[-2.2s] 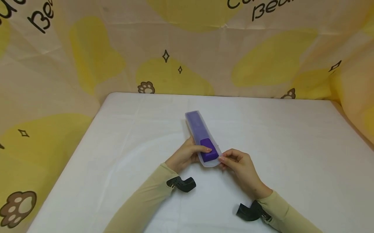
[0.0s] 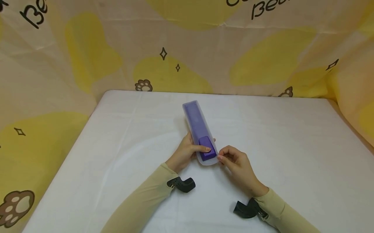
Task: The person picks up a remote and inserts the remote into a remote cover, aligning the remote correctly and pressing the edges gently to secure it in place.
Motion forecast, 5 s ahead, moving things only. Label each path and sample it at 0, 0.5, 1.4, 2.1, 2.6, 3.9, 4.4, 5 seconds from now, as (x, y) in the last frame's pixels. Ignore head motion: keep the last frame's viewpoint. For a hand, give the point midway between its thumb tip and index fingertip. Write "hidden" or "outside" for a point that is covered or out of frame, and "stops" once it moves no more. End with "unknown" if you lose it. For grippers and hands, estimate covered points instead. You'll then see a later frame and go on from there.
purple and white remote control: (199, 131) (200, 129) (200, 131) (206, 138) (214, 135) (222, 131) (222, 131) (224, 127)
translucent silicone remote cover: (200, 133) (200, 131) (201, 133) (206, 140) (214, 136) (221, 133) (222, 133) (223, 129)
left hand: (205, 139) (205, 139) (203, 141) (206, 148) (209, 152) (211, 160) (212, 158) (208, 156)
right hand: (216, 158) (216, 159) (213, 143) (208, 143) (214, 140) (218, 134) stops

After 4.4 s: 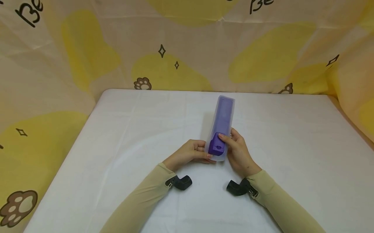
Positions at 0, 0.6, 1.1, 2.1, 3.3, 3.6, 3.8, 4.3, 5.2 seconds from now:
purple and white remote control: (221, 127) (223, 123) (219, 126) (220, 127) (222, 124) (217, 127) (211, 131) (205, 137) (207, 133)
translucent silicone remote cover: (221, 129) (222, 125) (219, 127) (219, 130) (222, 126) (217, 129) (211, 132) (205, 138) (207, 134)
left hand: (212, 155) (207, 153) (205, 154) (205, 158) (208, 156) (209, 146) (201, 134) (198, 129) (200, 127)
right hand: (218, 131) (219, 128) (217, 129) (217, 133) (218, 131) (215, 135) (209, 140) (207, 141) (211, 135)

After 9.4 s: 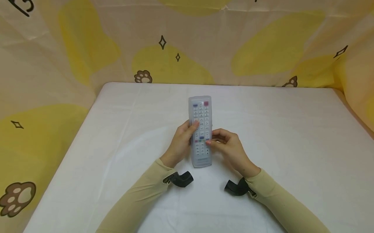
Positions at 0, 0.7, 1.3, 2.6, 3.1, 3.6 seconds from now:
purple and white remote control: (201, 131) (211, 120) (207, 125) (204, 136) stops
translucent silicone remote cover: (201, 131) (211, 120) (207, 125) (204, 136) stops
left hand: (199, 121) (201, 120) (198, 122) (197, 133) stops
right hand: (205, 140) (215, 128) (213, 131) (209, 139) stops

